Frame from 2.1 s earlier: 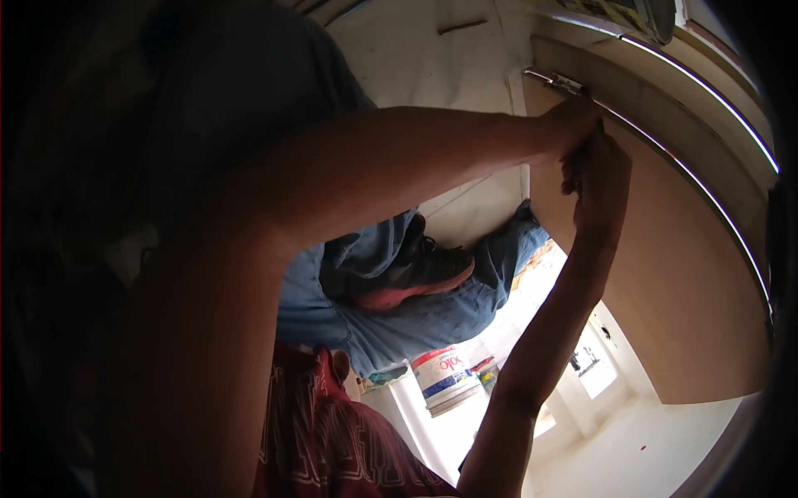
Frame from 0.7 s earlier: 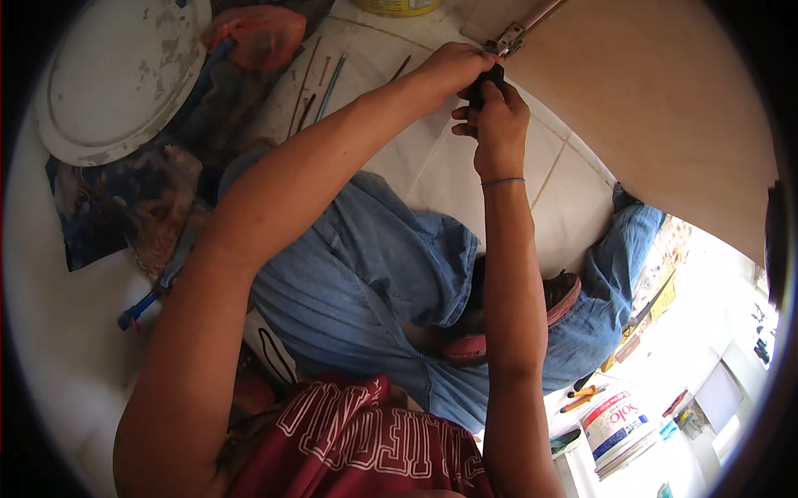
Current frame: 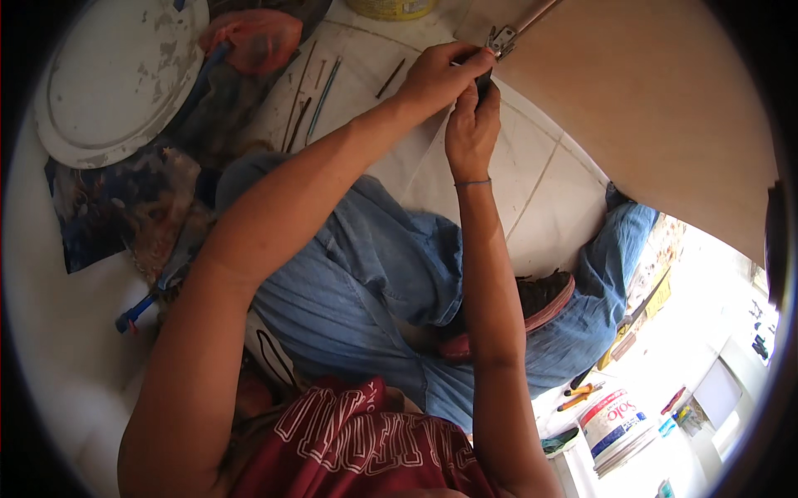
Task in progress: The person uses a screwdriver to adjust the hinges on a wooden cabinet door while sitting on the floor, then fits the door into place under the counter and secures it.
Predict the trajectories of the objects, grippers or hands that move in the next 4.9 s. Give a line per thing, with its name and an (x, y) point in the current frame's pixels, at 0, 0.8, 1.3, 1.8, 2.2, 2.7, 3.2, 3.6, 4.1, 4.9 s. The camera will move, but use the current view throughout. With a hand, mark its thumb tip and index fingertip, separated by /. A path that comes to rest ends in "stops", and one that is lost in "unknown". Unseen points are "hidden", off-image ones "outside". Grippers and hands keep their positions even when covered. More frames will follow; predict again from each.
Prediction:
black and orange utility knife: (483, 82) (479, 74) (484, 81) (486, 84) (486, 85) (493, 84) (500, 86) (496, 80) (498, 81) (506, 79)
left hand: (490, 59)/(489, 64) (483, 52)/(492, 62) (488, 65)/(484, 75) (483, 62)/(498, 79) (486, 58)/(500, 74) (489, 55)/(505, 71) (495, 55)/(512, 70) (497, 54)/(518, 75) stops
right hand: (467, 81)/(476, 78) (471, 72)/(472, 69) (476, 79)/(467, 82) (470, 98)/(468, 107) (471, 86)/(474, 100) (475, 85)/(477, 96) (485, 80)/(486, 95) (486, 79)/(489, 98) (487, 80)/(495, 99) (489, 75)/(493, 92)

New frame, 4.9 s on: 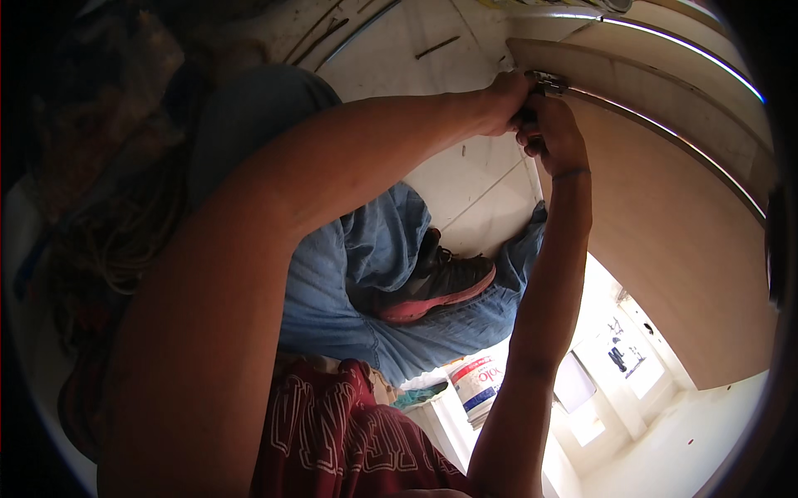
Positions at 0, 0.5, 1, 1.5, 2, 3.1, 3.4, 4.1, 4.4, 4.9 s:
black and orange utility knife: (532, 107) (533, 110) (535, 110) (545, 114) (554, 117) (468, 215) (495, 168) (484, 85) (474, 62) (460, 62)
left hand: (533, 77)/(544, 104) (536, 78)/(546, 103) (539, 82)/(549, 102) (548, 86)/(556, 103) (557, 87)/(564, 105) (531, 68)/(533, 65) (506, 79)/(498, 80) (517, 88)/(509, 74) (519, 60)/(513, 54) (511, 50)/(517, 42)
right hand: (527, 100)/(521, 114) (529, 98)/(522, 115) (530, 95)/(524, 113) (541, 100)/(534, 115) (550, 105)/(540, 117) (457, 225)/(458, 203) (490, 174)/(474, 160) (499, 87)/(486, 74) (486, 61)/(479, 46) (469, 66)/(457, 58)

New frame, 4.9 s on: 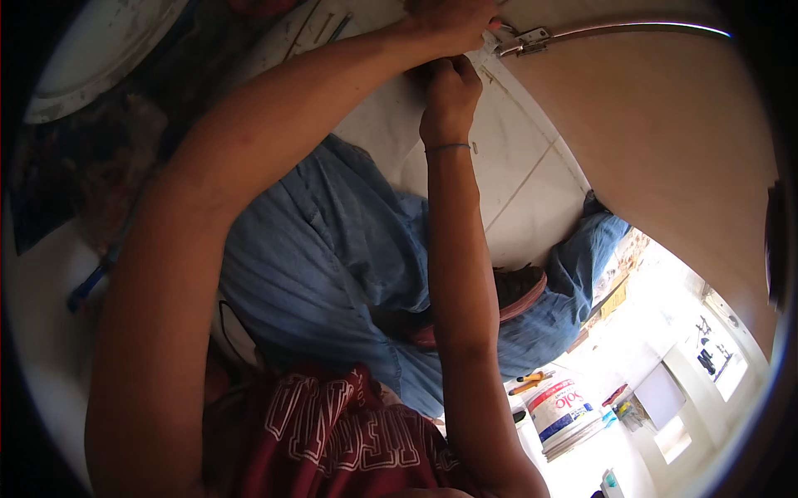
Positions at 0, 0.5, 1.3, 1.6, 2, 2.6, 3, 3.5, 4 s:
black and orange utility knife: (439, 60) (454, 42) (514, 82) (520, 77) (521, 78) (531, 73) (533, 76) (533, 83) (537, 82)
left hand: (485, 30)/(489, 19) (501, 44)/(495, 36) (521, 65)/(519, 68) (530, 59)/(526, 66) (531, 61)/(530, 67) (529, 45)/(543, 55) (529, 53)/(540, 66) stops
right hand: (445, 59)/(434, 56) (442, 61)/(431, 56) (502, 82)/(497, 91) (507, 83)/(503, 91) (505, 81)/(505, 92) (526, 78)/(528, 94) unknown

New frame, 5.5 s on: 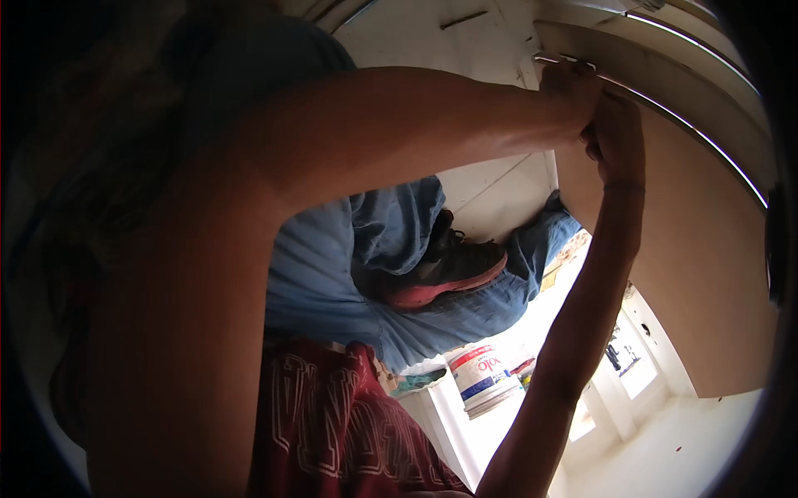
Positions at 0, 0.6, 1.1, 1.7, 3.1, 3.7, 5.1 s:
black and orange utility knife: (590, 129) (598, 155) (497, 188) (495, 183) (485, 179) (487, 177) (526, 90)
left hand: (590, 73)/(595, 83) (564, 68)/(565, 68) (553, 44)/(547, 43) (571, 44)/(551, 38) (564, 43)/(563, 15) (538, 51)/(525, 50) (543, 64)/(522, 72)
right hand: (587, 85)/(579, 99) (588, 167)/(580, 167) (490, 196)/(484, 192) (487, 191)/(481, 185) (481, 185)/(471, 185) (482, 185)/(471, 185) (534, 102)/(516, 90)

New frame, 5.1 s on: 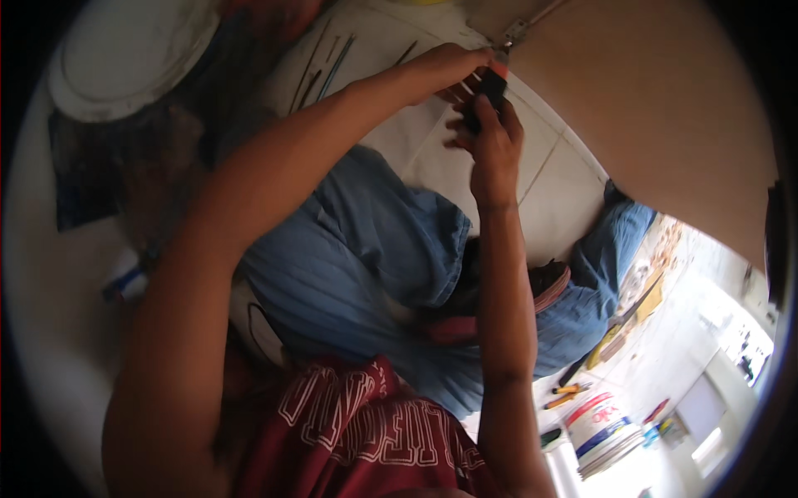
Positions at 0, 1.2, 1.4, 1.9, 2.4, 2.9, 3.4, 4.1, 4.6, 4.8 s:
black and orange utility knife: (487, 95) (442, 37) (457, 19) (459, 8) (451, 8) (444, 14) (473, 77) (500, 73) (504, 74) (514, 76)
left hand: (491, 63)/(487, 83) (460, 44)/(447, 34) (459, 22)/(452, 15) (447, 11)/(471, 3) (435, 11)/(457, 1) (430, 19)/(445, 6) (464, 55)/(468, 57) (496, 54)/(507, 70) (502, 49)/(510, 71) (508, 52)/(517, 73)
right hand: (485, 99)/(472, 99) (438, 34)/(427, 23) (448, 17)/outside (475, 9)/outside (467, 7)/outside (459, 7)/(440, 4) (458, 71)/(451, 76) (484, 68)/(484, 79) (487, 68)/(486, 76) (493, 68)/(491, 75)

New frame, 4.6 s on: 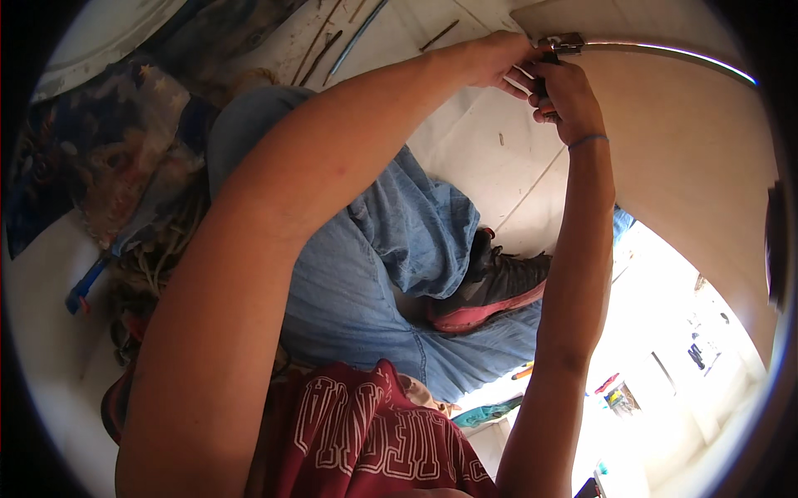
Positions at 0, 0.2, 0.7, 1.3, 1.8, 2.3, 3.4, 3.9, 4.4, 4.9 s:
black and orange utility knife: (546, 75) (556, 80) (553, 80) (565, 72) (581, 165) (590, 98) (540, 52) (531, 30) (525, 10) (530, 6)
left hand: (551, 50)/(550, 71) (555, 54)/(556, 76) (552, 53)/(560, 68) (553, 57)/(561, 71) (545, 58)/(557, 37) (573, 86)/(571, 107) (540, 52)/(522, 56) (549, 24)/(521, 28) (540, 3)/outside outside
right hand: (534, 66)/(528, 71) (540, 67)/(533, 72) (546, 67)/(542, 75) (563, 67)/(557, 76) (576, 163)/(567, 163) (590, 89)/(575, 72) (564, 57)/(548, 46) (560, 26)/(544, 16) (549, 16)/(540, 9) (550, 3)/(537, 1)

